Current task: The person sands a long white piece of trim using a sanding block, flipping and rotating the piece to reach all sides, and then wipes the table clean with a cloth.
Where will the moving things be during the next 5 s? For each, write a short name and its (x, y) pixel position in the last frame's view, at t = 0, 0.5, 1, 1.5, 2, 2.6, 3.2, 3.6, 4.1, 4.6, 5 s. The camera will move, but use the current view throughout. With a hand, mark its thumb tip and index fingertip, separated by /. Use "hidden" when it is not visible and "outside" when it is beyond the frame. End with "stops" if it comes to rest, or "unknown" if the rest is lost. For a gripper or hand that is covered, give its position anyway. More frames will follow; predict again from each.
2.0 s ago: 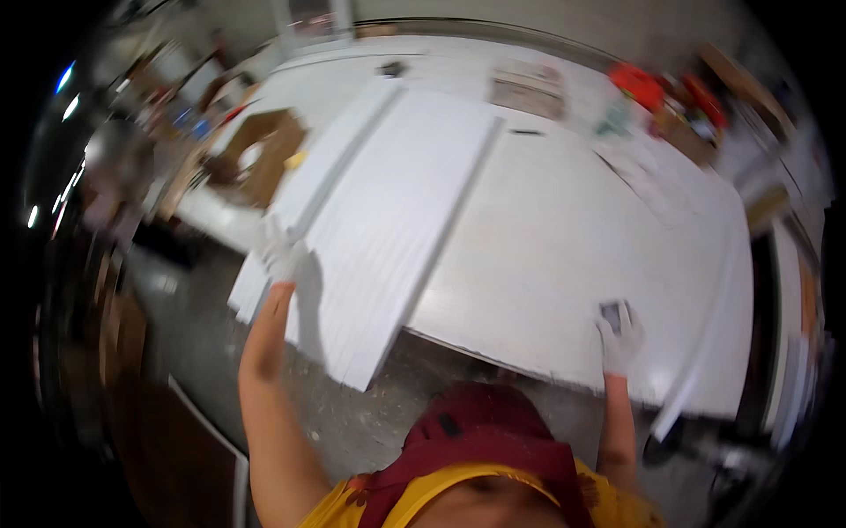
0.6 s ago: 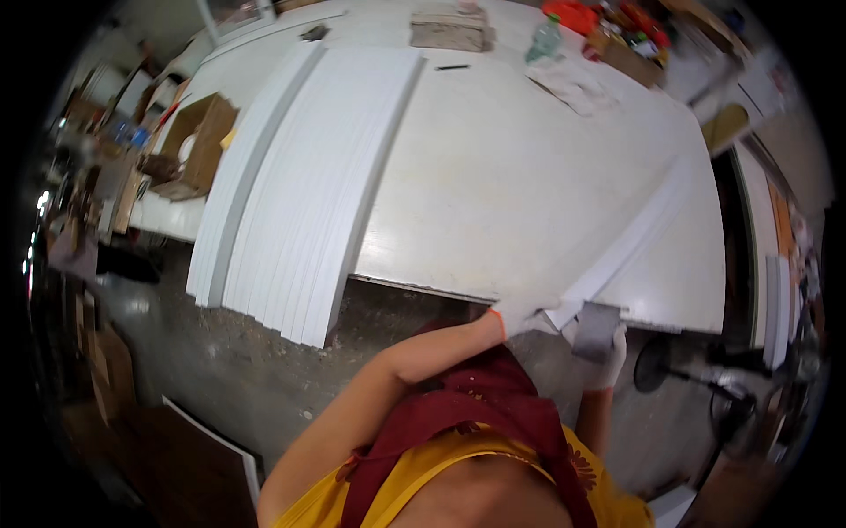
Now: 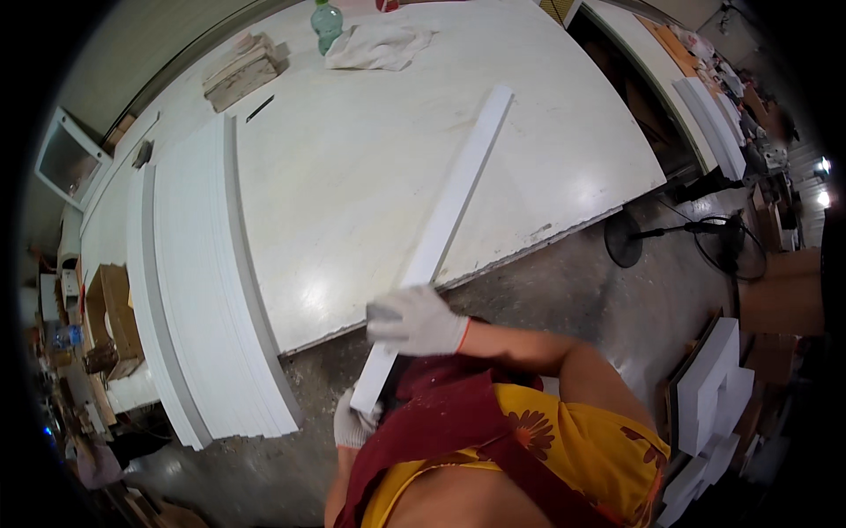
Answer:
long white trim strip: (439, 231) (448, 223) (429, 249) (419, 268) (409, 296) (412, 280) (407, 279) (408, 277) (412, 296) (426, 270) (438, 258)
gray sanding block: (383, 321) (514, 80) (471, 118) (359, 353) (347, 430) (361, 395) (381, 352) (379, 376) (416, 245) (455, 180) (520, 99)
left hand: (347, 389)/(365, 381) (339, 411)/(361, 403) (349, 395)/(374, 375) (346, 375)/(367, 353) (352, 374)/(373, 342) (362, 360)/(371, 337) (358, 369)/(369, 337) (362, 372)/(374, 345) (372, 385)/(388, 355) (367, 430)/(373, 404) (345, 430)/(363, 413)
right hand: (390, 350)/(374, 331) (503, 84)/(510, 76) (464, 131)/(469, 111) (362, 378)/(354, 369) (360, 450)/(342, 439) (375, 411)/(352, 402) (389, 372)/(368, 363) (392, 399)/(370, 392) (406, 265)/(406, 250) (445, 198)/(448, 172) (506, 89)/(515, 82)

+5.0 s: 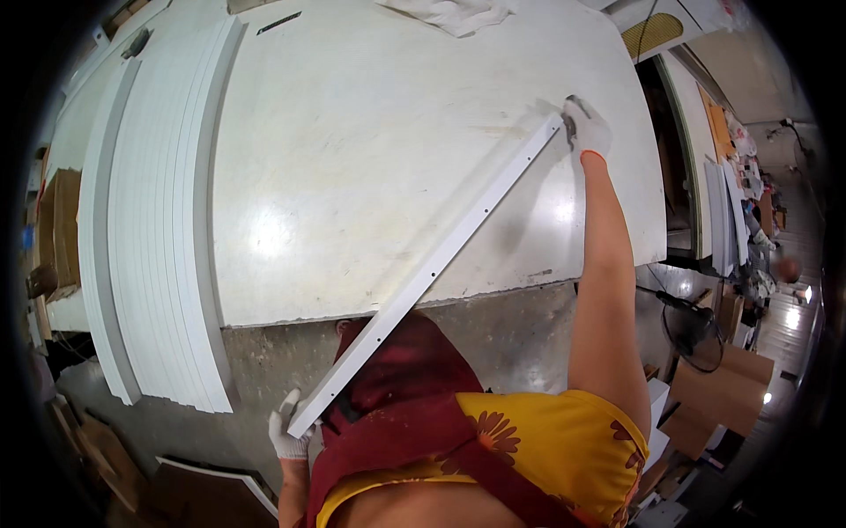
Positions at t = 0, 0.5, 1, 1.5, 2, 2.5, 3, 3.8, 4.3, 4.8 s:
long white trim strip: (430, 271) (417, 277) (402, 293) (421, 279) (433, 265) (438, 263) (430, 258) (425, 264) (413, 270) (403, 276)
gray sanding block: (571, 121) (480, 177) (284, 431) (328, 361) (558, 126) (566, 125) (397, 302) (466, 191) (361, 286) (330, 321)
left hand: (278, 411)/(298, 392) (296, 392)/(309, 387) (300, 419)/(310, 406) (296, 400)/(310, 372) (286, 410)/(303, 399) (268, 390)/(296, 380) (267, 389)/(296, 380) (286, 352)/(322, 341) (288, 339)/(319, 320) (306, 333)/(327, 312)
right hand: (564, 106)/(573, 101) (468, 184)/(479, 161) (305, 457)/(283, 448) (330, 390)/(315, 370) (542, 131)/(557, 117) (554, 129)/(566, 119) (394, 323)/(387, 301) (454, 207)/(458, 181) (351, 313)/(351, 288) (324, 341)/(317, 322)

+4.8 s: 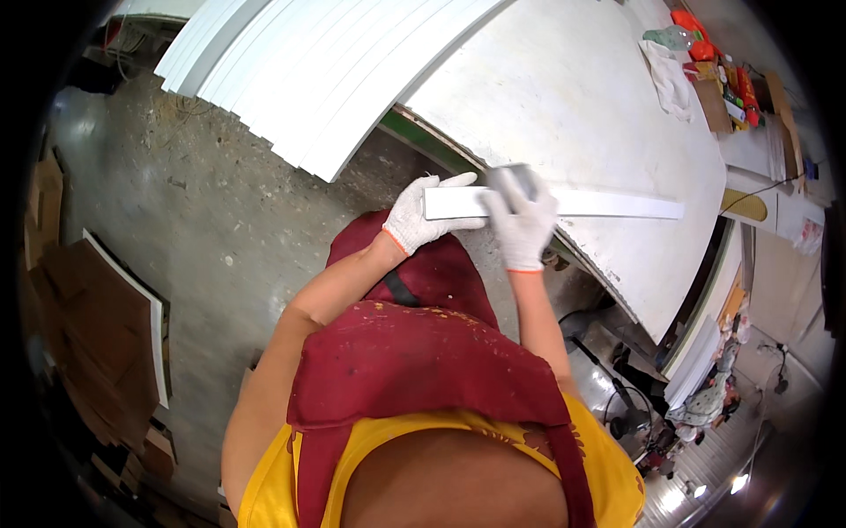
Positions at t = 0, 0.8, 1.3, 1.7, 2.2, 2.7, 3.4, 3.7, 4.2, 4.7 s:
gray sanding block: (510, 185) (441, 199) (459, 204) (447, 245) (488, 208) (436, 210) (553, 213) (530, 216) (528, 223) (544, 206)
left hand: (438, 182)/(472, 181) (445, 191)/(472, 183) (445, 190)/(472, 182) (452, 193)/(490, 191) (443, 190)/(478, 189) (439, 199)/(459, 193) (432, 201)/(468, 196) (436, 201)/(466, 193) (442, 198)/(470, 194) (429, 201)/(459, 196)
right hand: (482, 196)/(497, 177) (428, 226)/(440, 200) (440, 231)/(446, 202) (438, 272)/(439, 245) (480, 221)/(484, 202) (439, 224)/(441, 202) (520, 222)/(540, 204) (500, 236)/(516, 213) (501, 238)/(516, 215) (510, 216)/(524, 195)

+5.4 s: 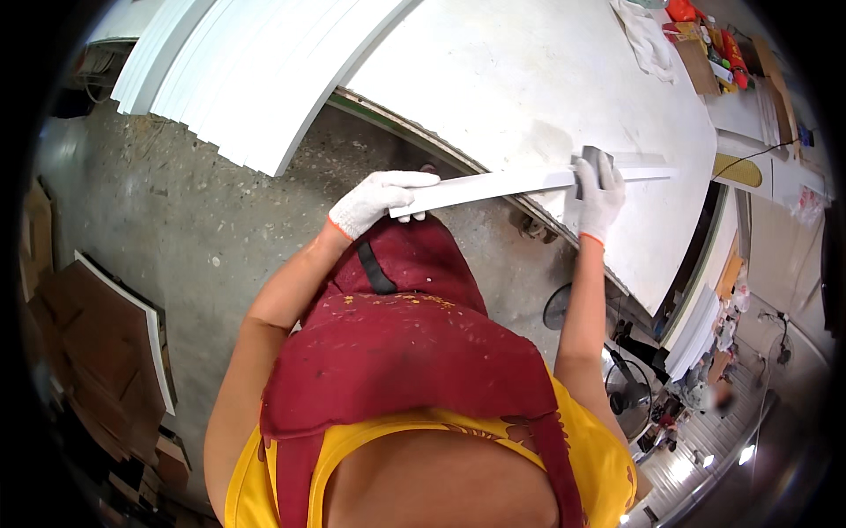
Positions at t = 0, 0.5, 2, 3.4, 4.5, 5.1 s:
long white trim strip: (542, 180) (540, 177) (530, 186) (506, 183) (525, 178) (530, 170)
gray sanding block: (594, 169) (373, 199) (626, 152) (666, 170) (341, 236) (454, 180)
left hand: (408, 192)/(433, 182) (391, 203)/(405, 197) (370, 210)/(381, 202) (308, 203)/(311, 217) (346, 205)/(366, 195) (347, 229)/(355, 204)
right hand: (581, 166)/(601, 156) (364, 238)/(360, 208) (614, 154)/(619, 145) (668, 167)/(672, 165) (339, 274)/(334, 248) (455, 192)/(457, 174)

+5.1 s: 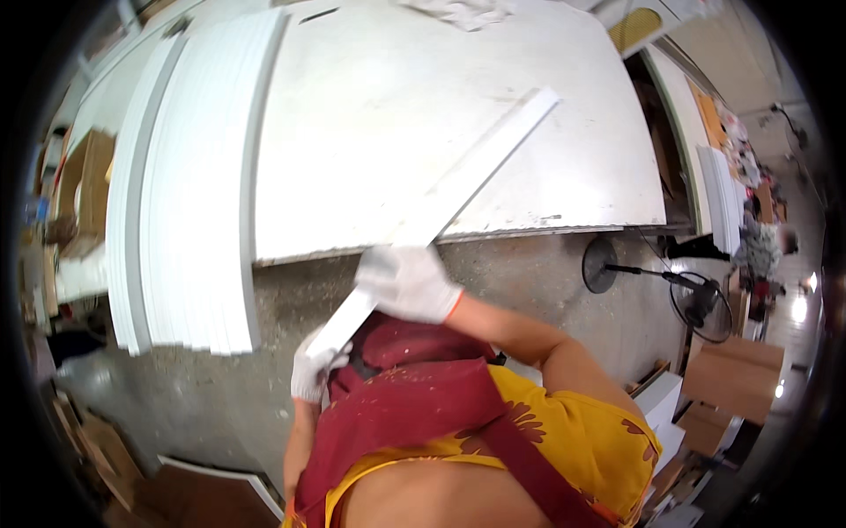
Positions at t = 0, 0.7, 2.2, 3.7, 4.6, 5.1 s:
long white trim strip: (443, 205) (456, 214) (412, 223) (448, 213) (433, 218) (434, 214)
gray sanding block: (377, 269) (557, 87) (340, 276) (558, 97) (534, 115) (302, 352)
left hand: (331, 353)/(331, 328) (330, 372)/(320, 355) (339, 338)/(337, 306) (315, 368)/(309, 348) (293, 324)/(312, 324) (303, 330)/(325, 326)
right hand: (384, 278)/(375, 264) (552, 80)/(557, 79) (339, 310)/(328, 295) (545, 103)/(556, 95) (517, 122)/(526, 109) (321, 383)/(308, 372)

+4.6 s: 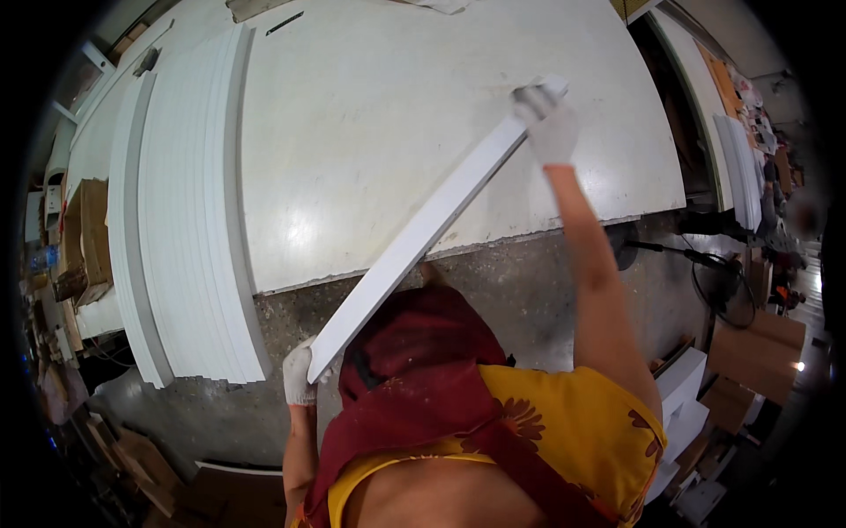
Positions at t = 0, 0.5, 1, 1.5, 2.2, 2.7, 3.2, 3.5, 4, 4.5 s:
long white trim strip: (434, 222) (434, 218) (449, 198) (460, 195) (442, 219) (433, 218) (438, 216) (456, 183) (427, 232) (440, 216)
gray sanding block: (531, 100) (312, 375) (343, 321) (563, 54) (548, 69) (306, 355) (501, 135) (368, 272) (552, 99) (502, 135)
left hand: (303, 346)/(323, 341) (314, 348)/(336, 341) (330, 342)/(354, 334) (319, 349)/(343, 341) (339, 359)/(345, 341) (357, 360)/(357, 326) (354, 345)/(316, 302) (361, 338)/(351, 302) (322, 397)/(320, 383) (356, 368)/(360, 334)
right hand: (513, 111)/(522, 93) (334, 402)/(320, 393) (354, 354)/(346, 343) (556, 58)/(562, 49) (533, 78)/(543, 66) (328, 379)/(314, 367) (475, 152)/(482, 132) (368, 304)/(356, 285) (545, 99)/(546, 88) (492, 157)/(494, 141)

